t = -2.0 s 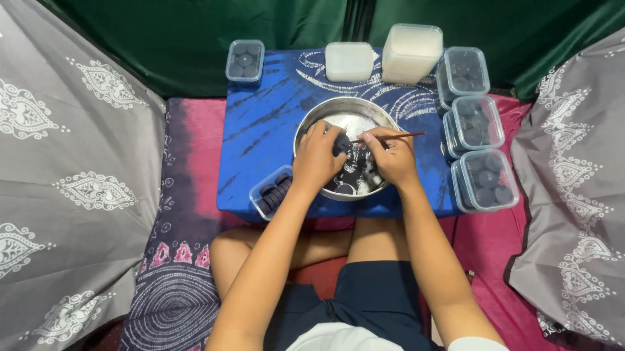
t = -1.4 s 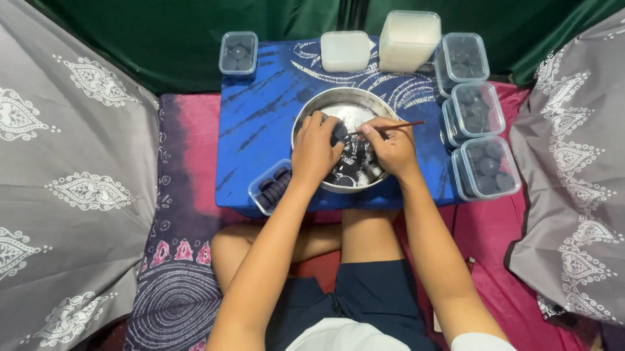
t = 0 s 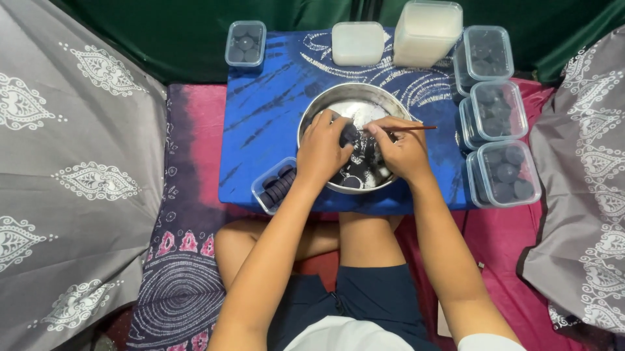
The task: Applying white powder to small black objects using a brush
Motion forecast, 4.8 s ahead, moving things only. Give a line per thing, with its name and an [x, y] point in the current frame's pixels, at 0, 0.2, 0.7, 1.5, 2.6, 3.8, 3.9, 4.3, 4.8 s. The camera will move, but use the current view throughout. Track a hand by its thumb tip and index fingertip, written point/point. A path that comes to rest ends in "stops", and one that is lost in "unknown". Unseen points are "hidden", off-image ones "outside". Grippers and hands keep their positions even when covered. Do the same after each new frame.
right hand: [369, 122]/[365, 131] [372, 123]/[368, 133] [379, 119]/[372, 126] [388, 117]/[379, 125] [374, 120]/[367, 128] [374, 115]/[368, 121] [371, 118]/[367, 124] [377, 121]/[370, 129] [373, 123]/[366, 130]

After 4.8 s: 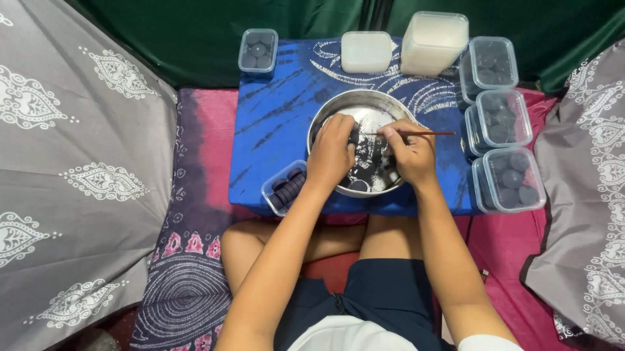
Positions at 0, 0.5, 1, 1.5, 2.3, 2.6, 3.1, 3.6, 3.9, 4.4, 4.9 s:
thin red-handled brush: [410, 134] [412, 131] [409, 132] [408, 133] [413, 135] [415, 134] [410, 134] [393, 131] [397, 132] [392, 136] [387, 140]
small black disc: [353, 135] [354, 135] [354, 136] [354, 136] [358, 137] [358, 136] [352, 130] [348, 128] [346, 127] [337, 121] [340, 125]
left hand: [350, 146]/[354, 132] [349, 146]/[354, 133] [350, 148]/[355, 134] [351, 149]/[355, 133] [356, 152]/[357, 128] [355, 151]/[357, 128] [349, 144]/[349, 125] [348, 141]/[346, 121] [345, 141]/[345, 121] [339, 134]/[335, 112] [342, 138]/[337, 116]
right hand: [383, 128]/[376, 134] [391, 124]/[382, 124] [387, 124]/[376, 125] [382, 129]/[376, 134] [382, 129]/[374, 138] [385, 130]/[377, 139] [384, 128]/[377, 136] [376, 139]/[376, 142] [373, 131]/[371, 135] [369, 136]/[365, 137] [365, 142]/[361, 142]

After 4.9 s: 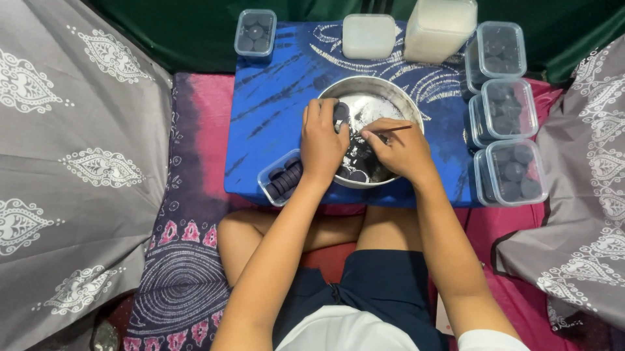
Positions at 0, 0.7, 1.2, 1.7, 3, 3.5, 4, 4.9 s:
thin red-handled brush: [388, 131] [388, 130] [388, 128] [387, 129] [395, 125] [392, 125] [398, 123] [397, 122]
small black disc: [340, 114] [341, 113] [342, 114] [342, 115] [348, 118] [348, 124] [353, 125] [349, 121]
left hand: [342, 128]/[337, 105] [343, 129]/[338, 107] [343, 129]/[338, 106] [344, 128]/[340, 108] [345, 131]/[348, 104] [345, 137]/[347, 118] [351, 138]/[353, 104] [350, 133]/[348, 114]
right hand: [365, 132]/[361, 132] [365, 132]/[359, 132] [366, 132]/[361, 133] [367, 132]/[362, 134] [374, 125]/[370, 127] [374, 124]/[371, 127] [377, 122]/[377, 126] [378, 124]/[378, 126]

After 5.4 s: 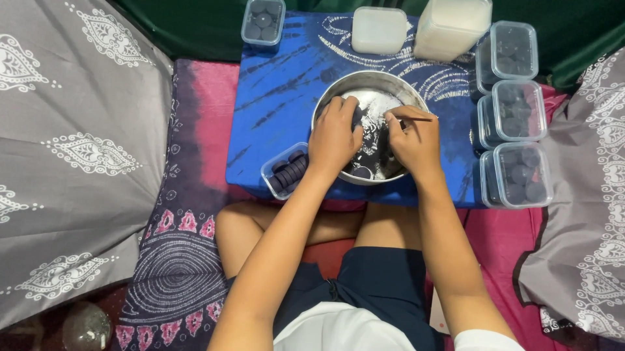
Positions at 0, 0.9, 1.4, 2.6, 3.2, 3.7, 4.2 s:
thin red-handled brush: [407, 119] [411, 123] [413, 124] [416, 126] [419, 123] stops
small black disc: [357, 116] [361, 122] [363, 124] [362, 123] [365, 125] stops
left hand: [355, 128]/[355, 108] [361, 137]/[361, 113] [359, 137]/[362, 115] stops
right hand: [389, 113]/[386, 116] [383, 115]/[377, 118] [383, 116]/[376, 120] [383, 118]/[377, 125] [389, 113]/[383, 120] stops

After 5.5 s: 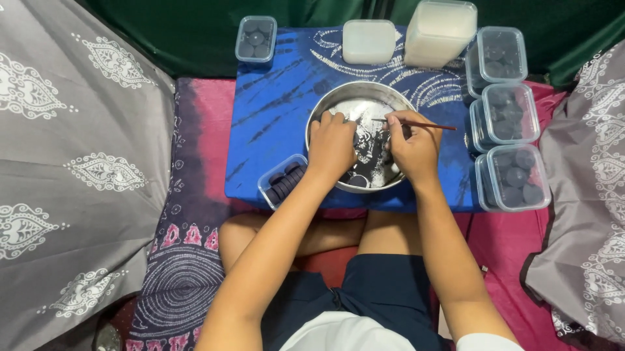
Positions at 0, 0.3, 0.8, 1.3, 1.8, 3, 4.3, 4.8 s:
thin red-handled brush: [414, 124] [433, 121] [434, 121] [414, 126] [409, 131] stops
small black disc: hidden hidden [369, 135] [351, 126] stops
left hand: [349, 147]/[352, 132] [356, 143]/[362, 135] [361, 141]/[363, 132] [346, 137]/[347, 118] [350, 144]/[352, 122] [349, 139]/[351, 112] [354, 139]/[351, 119] [355, 140]/[353, 119]
right hand: [391, 118]/[385, 118] [412, 110]/[402, 111] [413, 110]/[403, 111] [392, 118]/[387, 124] [381, 122]/[374, 127] [383, 120]/[373, 120] [382, 119]/[372, 124] [379, 122]/[372, 126]

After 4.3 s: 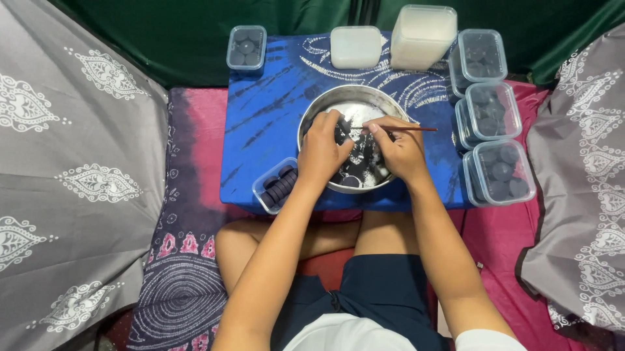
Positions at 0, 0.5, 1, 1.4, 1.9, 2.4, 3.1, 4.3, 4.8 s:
thin red-handled brush: [396, 129] [396, 128] [406, 123] [416, 125] [402, 127] [401, 126] [401, 125] [398, 129] [398, 130]
left hand: [345, 141]/[341, 122] [346, 142]/[343, 122] [346, 146]/[345, 124] [350, 149]/[349, 126] stops
right hand: [370, 121]/[361, 126] [367, 123]/[361, 128] [382, 117]/[374, 124] [394, 116]/[383, 124] [372, 122]/[366, 129] [370, 123]/[365, 134] [368, 124]/[365, 134] [367, 127]/[362, 131] [366, 128]/[360, 133]

